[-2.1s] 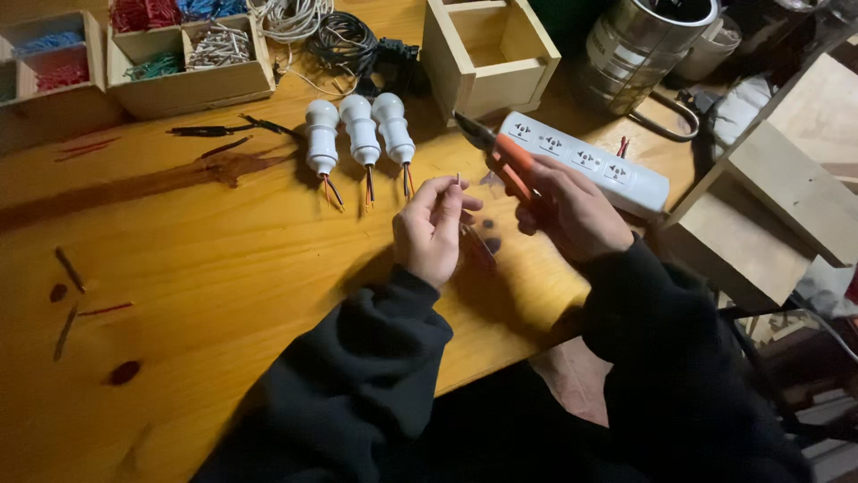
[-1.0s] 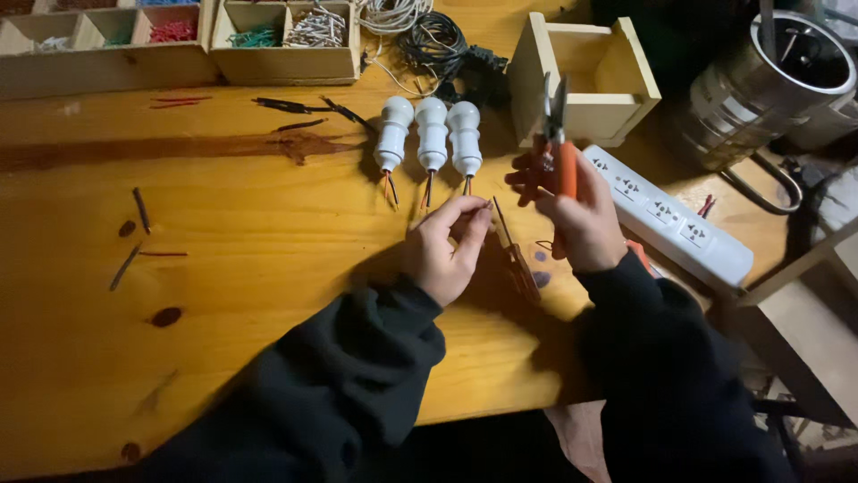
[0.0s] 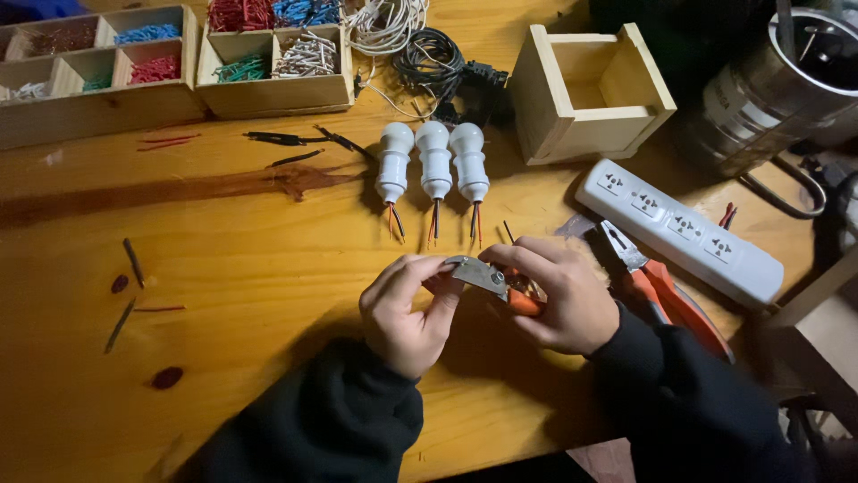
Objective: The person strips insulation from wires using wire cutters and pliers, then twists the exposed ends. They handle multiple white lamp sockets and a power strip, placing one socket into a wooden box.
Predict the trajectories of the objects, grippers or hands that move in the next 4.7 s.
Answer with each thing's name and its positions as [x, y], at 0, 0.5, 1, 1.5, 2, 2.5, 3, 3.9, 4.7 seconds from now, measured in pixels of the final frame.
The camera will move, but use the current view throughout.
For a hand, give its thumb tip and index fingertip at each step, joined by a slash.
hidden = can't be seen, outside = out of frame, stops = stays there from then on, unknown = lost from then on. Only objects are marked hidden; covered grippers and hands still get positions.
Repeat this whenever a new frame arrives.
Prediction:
short white wire piece: [446, 266] hidden hidden hidden hidden hidden hidden [432, 280] [422, 284]
left hand: [461, 266]/[456, 265] [460, 265]/[457, 262] [453, 260]/[456, 260] [464, 268]/[458, 257] [459, 264]/[455, 263] [461, 272]/[464, 275] [466, 285]/[474, 311] [463, 268]/[453, 262] [451, 271]/[459, 275]
right hand: [497, 300]/[485, 260] [502, 318]/[485, 254] [501, 313]/[484, 249] [512, 299]/[485, 254] [514, 303]/[486, 253] [503, 305]/[486, 262] [503, 306]/[486, 270] [500, 285]/[485, 254] [495, 290]/[485, 258]

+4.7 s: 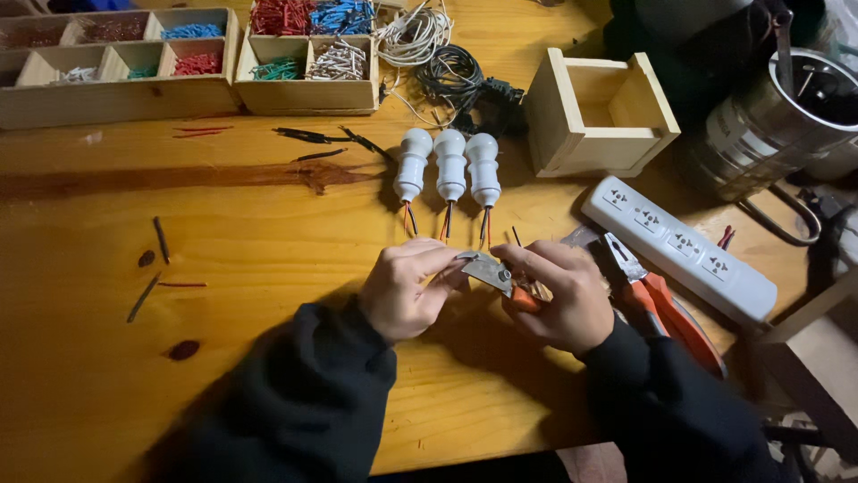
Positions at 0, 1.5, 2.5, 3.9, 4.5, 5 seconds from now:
orange-handled cutting shears: [516, 290] [520, 288] [534, 305] [529, 301] [525, 295] [527, 294]
short white wire piece: [436, 276] hidden hidden [461, 281] [460, 268] [465, 270]
left hand: [464, 266]/[472, 270] [472, 261]/[472, 261] [488, 291]/[495, 294] [484, 282]/[484, 305] [472, 275]/[474, 275] [474, 273]/[485, 279]
right hand: [503, 288]/[497, 256] [512, 287]/[500, 250] [516, 298]/[503, 268] [517, 301]/[502, 261] [521, 294]/[504, 255] [524, 295]/[504, 255]

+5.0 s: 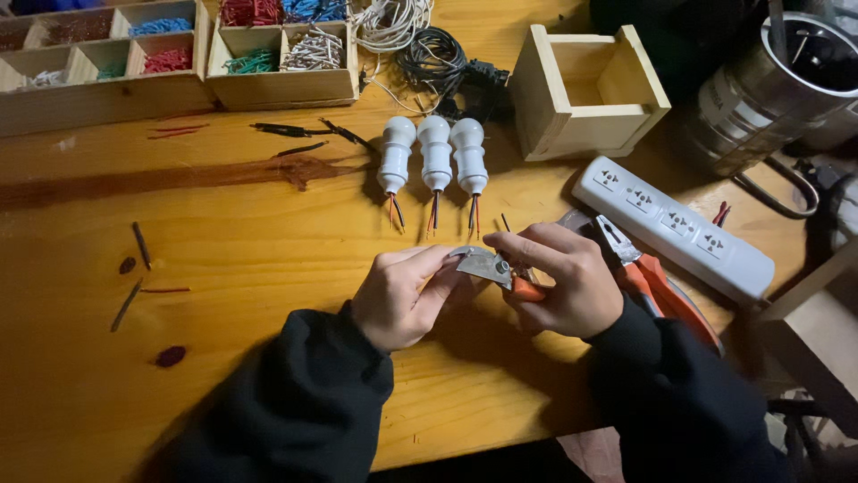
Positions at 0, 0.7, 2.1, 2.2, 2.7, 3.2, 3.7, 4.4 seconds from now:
orange-handled cutting shears: [516, 283] [516, 277] [586, 226] [586, 226] [608, 230] [608, 229] [565, 264] [567, 295]
short white wire piece: [450, 262] hidden [490, 281] [489, 275] [487, 274] [490, 270] [420, 247] [565, 364]
left hand: [460, 264]/[472, 270] [462, 261]/[476, 260] [492, 287]/[502, 297] [486, 278]/[497, 286] [484, 276]/[496, 284] [489, 271]/[499, 280] [429, 252]/[433, 253] [571, 374]/[564, 371]
right hand: [514, 284]/[490, 244] [507, 285]/[493, 242] [558, 219]/[545, 210] [557, 222]/[544, 212] [575, 219]/[564, 205] [566, 227]/[567, 209] [559, 277]/[588, 226] [564, 318]/[583, 310]

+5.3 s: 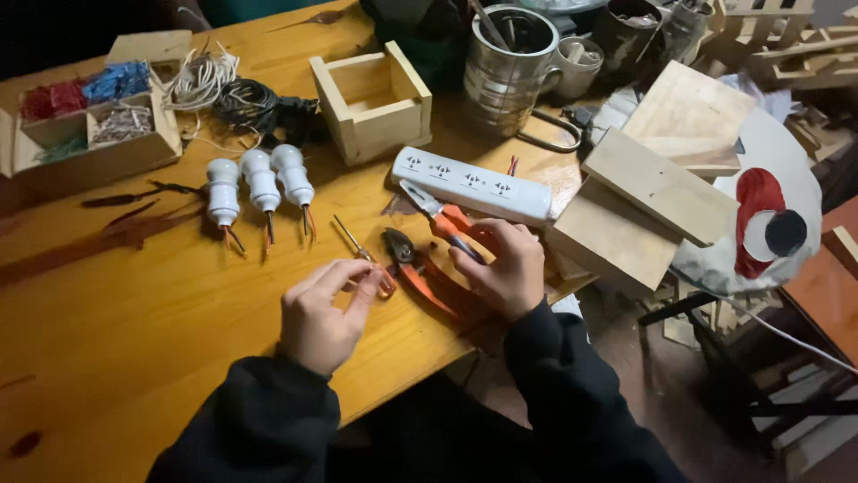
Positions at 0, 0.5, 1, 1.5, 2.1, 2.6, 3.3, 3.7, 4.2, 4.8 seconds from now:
orange and grey combination pliers: [453, 225] [415, 251] [350, 172] [351, 217] [342, 232] [344, 230] stops
short white wire piece: [369, 271] [325, 270] [238, 233] [272, 272] [281, 280] [283, 275] [260, 284] [283, 279] [272, 288] [265, 285]
left hand: [377, 271]/[377, 274] [333, 272]/[329, 273] [239, 235]/[242, 239] [270, 271]/[273, 270] [283, 281]/[281, 277] [275, 277]/[288, 285] [275, 273]/[280, 274] [278, 276]/[292, 285] [281, 282]/[289, 281] [276, 277]/[280, 276]
right hand: [448, 248]/[472, 228] [389, 288]/[385, 270] [347, 212]/[338, 176] [345, 230]/[349, 191] [328, 228]/[337, 207] [333, 247]/[352, 210] [333, 245]/[354, 212] [333, 248]/[354, 208] [332, 237]/[352, 209] [331, 238]/[354, 209]

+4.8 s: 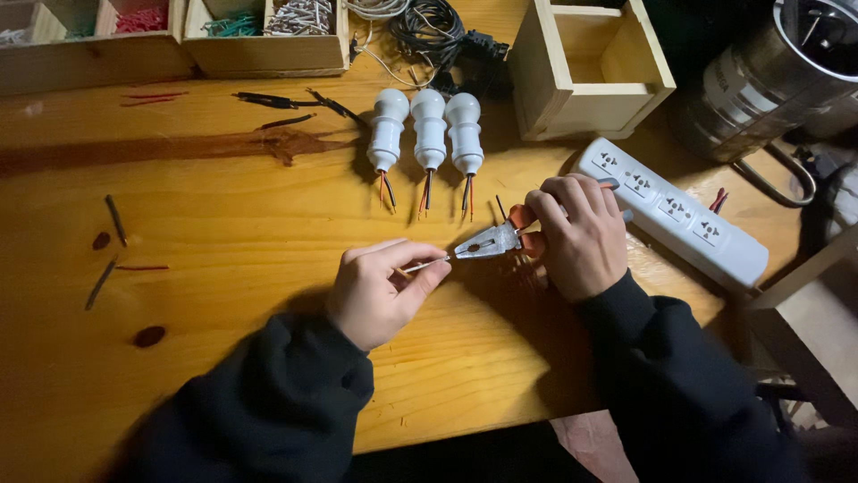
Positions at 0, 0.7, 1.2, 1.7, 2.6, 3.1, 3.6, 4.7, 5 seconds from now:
short white wire piece: [425, 266] [447, 267] [445, 266] [429, 272] [426, 274] [428, 275] [443, 267] [443, 265] [447, 272]
left hand: [440, 261]/[444, 260] [446, 263]/[452, 276] [443, 259]/[445, 281] [443, 266]/[443, 273] [442, 263]/[444, 271] [448, 266]/[446, 269] [443, 259]/[449, 282] [441, 262]/[449, 275] [445, 266]/[452, 282]

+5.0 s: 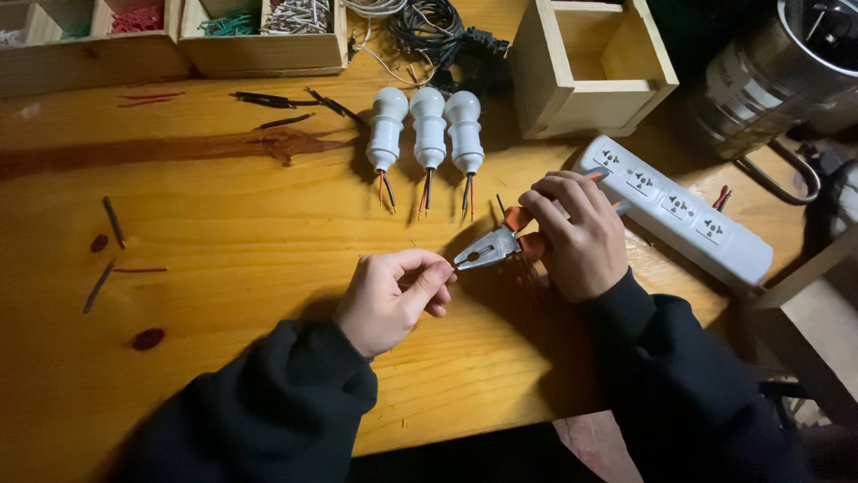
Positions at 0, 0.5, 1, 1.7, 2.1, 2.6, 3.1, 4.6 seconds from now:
short white wire piece: [448, 272] [443, 271] [442, 263] [425, 265] [422, 260] [429, 260] [438, 261] [425, 266]
left hand: [445, 266]/[452, 283] [443, 268]/[450, 285] [439, 260]/[441, 265] stops
right hand: [506, 228]/[524, 200] [502, 232]/[522, 202] [511, 229]/[533, 211] [508, 229]/[535, 210] [512, 227]/[538, 209] [514, 234]/[538, 207] [519, 216]/[528, 192] [519, 229]/[524, 210]

